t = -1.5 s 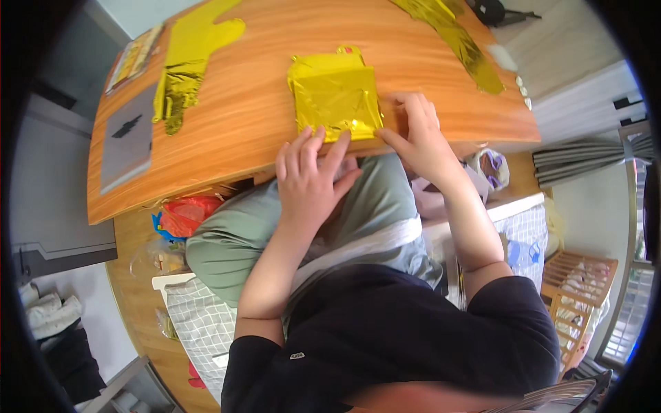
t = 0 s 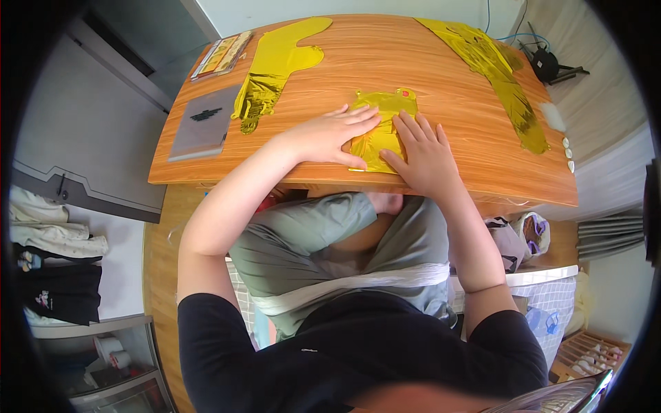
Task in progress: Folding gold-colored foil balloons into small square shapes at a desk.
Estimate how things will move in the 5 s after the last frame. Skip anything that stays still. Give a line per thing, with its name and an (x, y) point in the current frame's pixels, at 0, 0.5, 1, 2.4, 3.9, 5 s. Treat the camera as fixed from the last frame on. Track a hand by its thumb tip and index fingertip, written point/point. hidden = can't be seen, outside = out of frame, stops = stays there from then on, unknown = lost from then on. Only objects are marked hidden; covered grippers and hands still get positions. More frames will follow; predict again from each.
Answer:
gold foil balloon: (380, 132) (376, 131) (378, 167) (378, 152) (379, 158) (378, 160)
left hand: (363, 167)/(379, 117) (356, 156)/(360, 83) (352, 195)/(379, 164) (372, 125)/(375, 83) (373, 137)/(379, 100) (374, 133)/(381, 104)
right hand: (385, 153)/(400, 117) (380, 161)/(397, 118) (421, 165)/(403, 129) (377, 104)/(378, 87) (394, 122)/(385, 103) (398, 132)/(388, 122)

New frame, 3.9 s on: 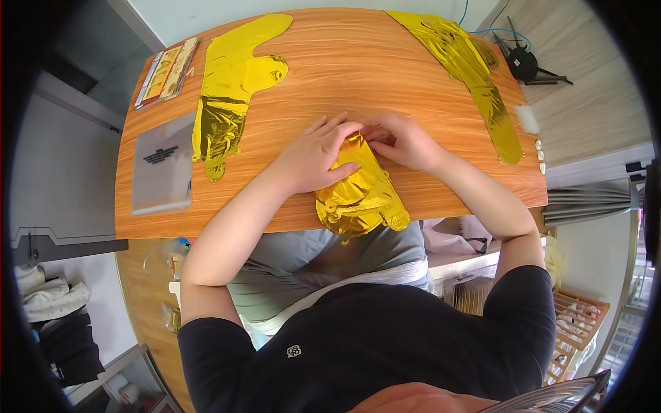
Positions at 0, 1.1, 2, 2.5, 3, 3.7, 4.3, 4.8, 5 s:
right hand: (372, 146)/(362, 126) (378, 158)/(367, 150) (379, 157)/(366, 148) (378, 157)/(369, 148) (379, 158)/(368, 149) (381, 168)/(370, 160) (375, 165)/(367, 158) (382, 170)/(373, 163) (382, 170)/(375, 164)

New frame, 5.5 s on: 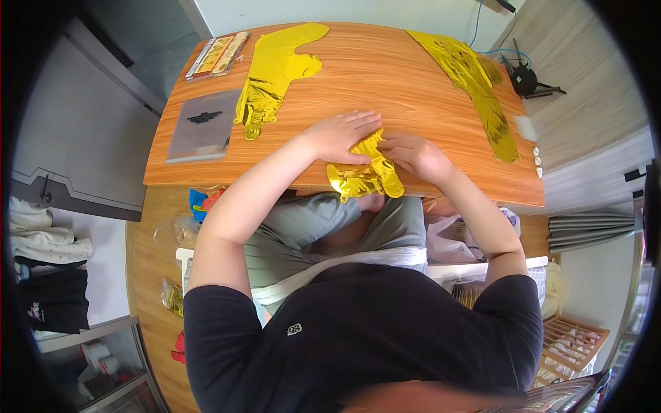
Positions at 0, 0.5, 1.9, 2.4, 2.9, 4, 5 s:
gold foil balloon: (367, 168) (363, 164) (357, 151) (355, 149) (365, 166) (372, 162) (374, 166)
left hand: (365, 160)/(379, 120) (364, 155)/(378, 117) (347, 153)/(351, 132) (358, 170)/(347, 145) (362, 152)/(374, 127) (359, 151)/(374, 130) (360, 154)/(377, 135)
right hand: (393, 158)/(386, 152) (391, 159)/(382, 152) (367, 141)/(364, 132) (371, 161)/(370, 145) (377, 165)/(369, 150) (398, 185)/(398, 180) (393, 139)/(397, 134)

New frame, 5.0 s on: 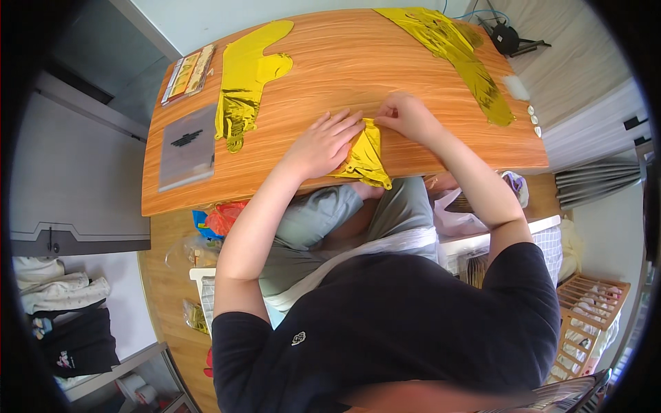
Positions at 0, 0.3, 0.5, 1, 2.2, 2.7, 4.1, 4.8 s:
gold foil balloon: (365, 154) (363, 156) (362, 156) (361, 155) (352, 153) (345, 148) (350, 153) (353, 124)
right hand: (378, 123)/(382, 117) (377, 141)/(374, 130) (376, 144)/(373, 129) (382, 149)/(372, 131) (357, 135)/(358, 127) (358, 133)/(359, 127) (379, 179)/(365, 148) (365, 127)/(366, 125)

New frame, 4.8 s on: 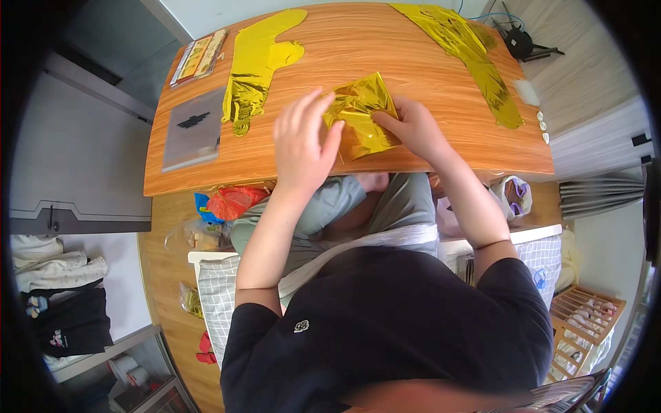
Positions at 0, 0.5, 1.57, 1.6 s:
gold foil balloon: (362, 114) (366, 128) stops
left hand: (341, 126)/(330, 95) (359, 144)/(355, 112) (370, 151)/(370, 115) (370, 151)/(370, 115)
right hand: (373, 118)/(375, 116) (378, 127)/(382, 105) (384, 140)/(379, 110) (389, 141)/(383, 112)

